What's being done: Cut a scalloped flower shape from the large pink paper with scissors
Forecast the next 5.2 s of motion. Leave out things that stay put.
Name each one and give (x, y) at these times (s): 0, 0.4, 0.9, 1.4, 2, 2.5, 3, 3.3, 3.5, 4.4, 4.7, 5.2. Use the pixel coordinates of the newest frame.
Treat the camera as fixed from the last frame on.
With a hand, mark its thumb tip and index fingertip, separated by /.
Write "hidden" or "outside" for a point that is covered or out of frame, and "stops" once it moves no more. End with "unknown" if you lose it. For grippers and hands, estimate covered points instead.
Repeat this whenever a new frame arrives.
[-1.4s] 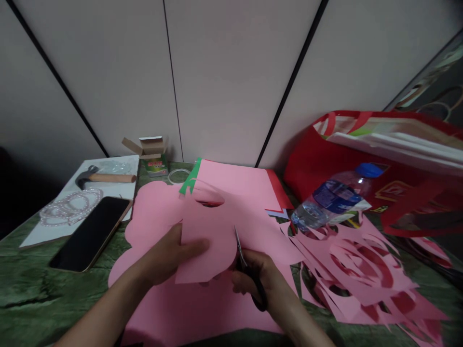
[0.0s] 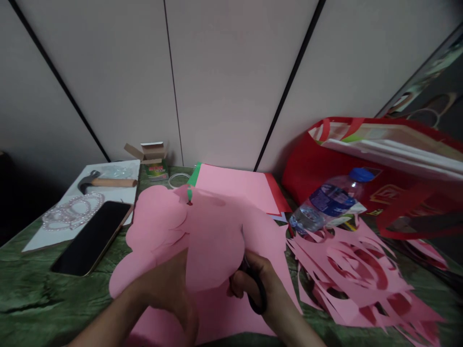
black-handled scissors: (247, 267) (247, 265) (231, 266) (234, 268) stops
pink paper sheet with curved cutout: (216, 241) (216, 228) (210, 229) (214, 230) (214, 230) (214, 231) (214, 231) (214, 229) (214, 230) (218, 233) stops
left hand: (199, 323)/(223, 258) (229, 295)/(236, 281) (212, 242)/(203, 237) (216, 248)/(211, 246) (217, 248)/(217, 255) (213, 247)/(215, 253) (212, 248)/(216, 261) (209, 248)/(207, 253) (210, 247)/(208, 252) (212, 252)/(220, 264) (212, 251)/(222, 264) (209, 250)/(210, 246)
right hand: (229, 272)/(233, 279) (224, 265)/(234, 273) (210, 281)/(216, 270) (217, 288)/(222, 276) (219, 286)/(222, 277) (216, 288)/(223, 277) (215, 288)/(223, 278) (215, 289)/(223, 278) (216, 292)/(223, 278) (214, 302)/(225, 279) (214, 300)/(224, 279) (217, 299)/(225, 278)

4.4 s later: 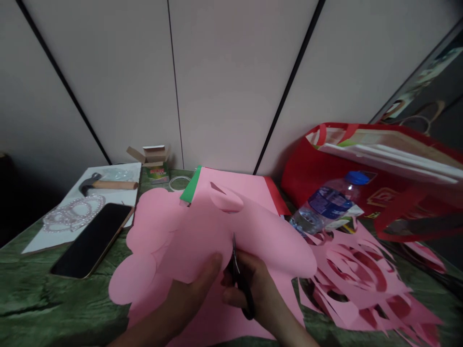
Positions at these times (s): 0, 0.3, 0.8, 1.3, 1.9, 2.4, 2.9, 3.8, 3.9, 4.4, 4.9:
left hand: (213, 252)/(220, 265) (213, 252)/(223, 264) (210, 251)/(211, 247) (210, 250)/(209, 249) (210, 249)/(209, 248) (212, 248)/(213, 245) (210, 246)/(207, 252) (212, 250)/(207, 246) (213, 251)/(209, 250) stops
right hand: (215, 301)/(225, 280) (215, 300)/(225, 279) (218, 298)/(226, 279) (219, 296)/(227, 279) (217, 289)/(227, 280) (217, 286)/(227, 279) (216, 286)/(224, 281) (215, 301)/(225, 280) (216, 300)/(227, 281) (219, 297)/(225, 279) (217, 294)/(225, 280)

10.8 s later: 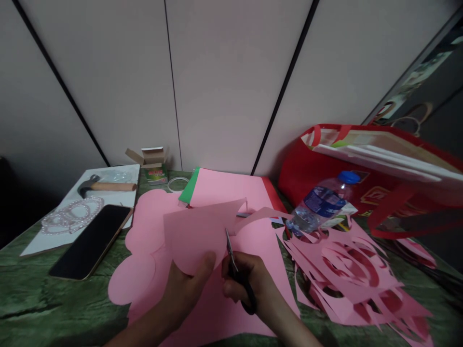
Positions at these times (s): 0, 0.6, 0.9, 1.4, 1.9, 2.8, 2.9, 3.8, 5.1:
black-handled scissors: (233, 266) (233, 266) (233, 267) (227, 275) (230, 269) stops
left hand: (210, 250)/(209, 249) (210, 250)/(206, 251) (207, 248)/(208, 254) (210, 246)/(207, 255) (218, 254)/(221, 274) (216, 251)/(221, 273) (217, 252)/(220, 276) (217, 253)/(221, 269) (213, 252)/(211, 255)
right hand: (215, 292)/(225, 281) (215, 292)/(226, 282) (214, 286)/(227, 286) (208, 297)/(218, 293) (214, 300)/(218, 277) (212, 305)/(216, 279) (213, 307)/(216, 278) (213, 301)/(217, 278) (212, 293)/(225, 283)

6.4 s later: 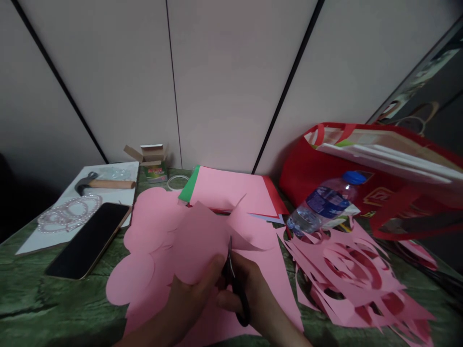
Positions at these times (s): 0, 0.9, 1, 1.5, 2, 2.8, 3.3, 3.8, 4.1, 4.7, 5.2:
left hand: (220, 254)/(222, 281) (218, 254)/(221, 270) (217, 254)/(221, 265) (218, 254)/(220, 264) (214, 254)/(214, 259) (216, 251)/(218, 269) (221, 256)/(225, 279) (221, 255)/(224, 278) (221, 256)/(224, 275) (217, 255)/(217, 272) (215, 250)/(216, 262)
right hand: (213, 307)/(218, 281) (212, 305)/(221, 283) (213, 304)/(223, 285) (214, 304)/(226, 287) (212, 298)/(226, 287) (207, 299)/(219, 287) (212, 300)/(221, 280) (213, 300)/(222, 280) (212, 301)/(221, 282) (213, 301)/(227, 286) (210, 310)/(220, 288)

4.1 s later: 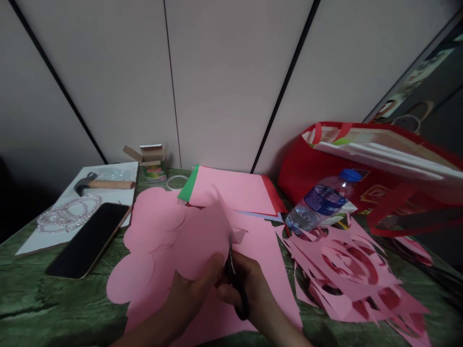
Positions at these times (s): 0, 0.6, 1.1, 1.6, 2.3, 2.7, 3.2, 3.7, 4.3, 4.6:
left hand: (220, 253)/(223, 272) (217, 253)/(216, 269) (215, 248)/(215, 260) (220, 253)/(223, 276) (221, 253)/(225, 274) (220, 253)/(223, 272) (218, 253)/(221, 267) (217, 253)/(220, 273) (215, 253)/(217, 265) (211, 251)/(207, 271)

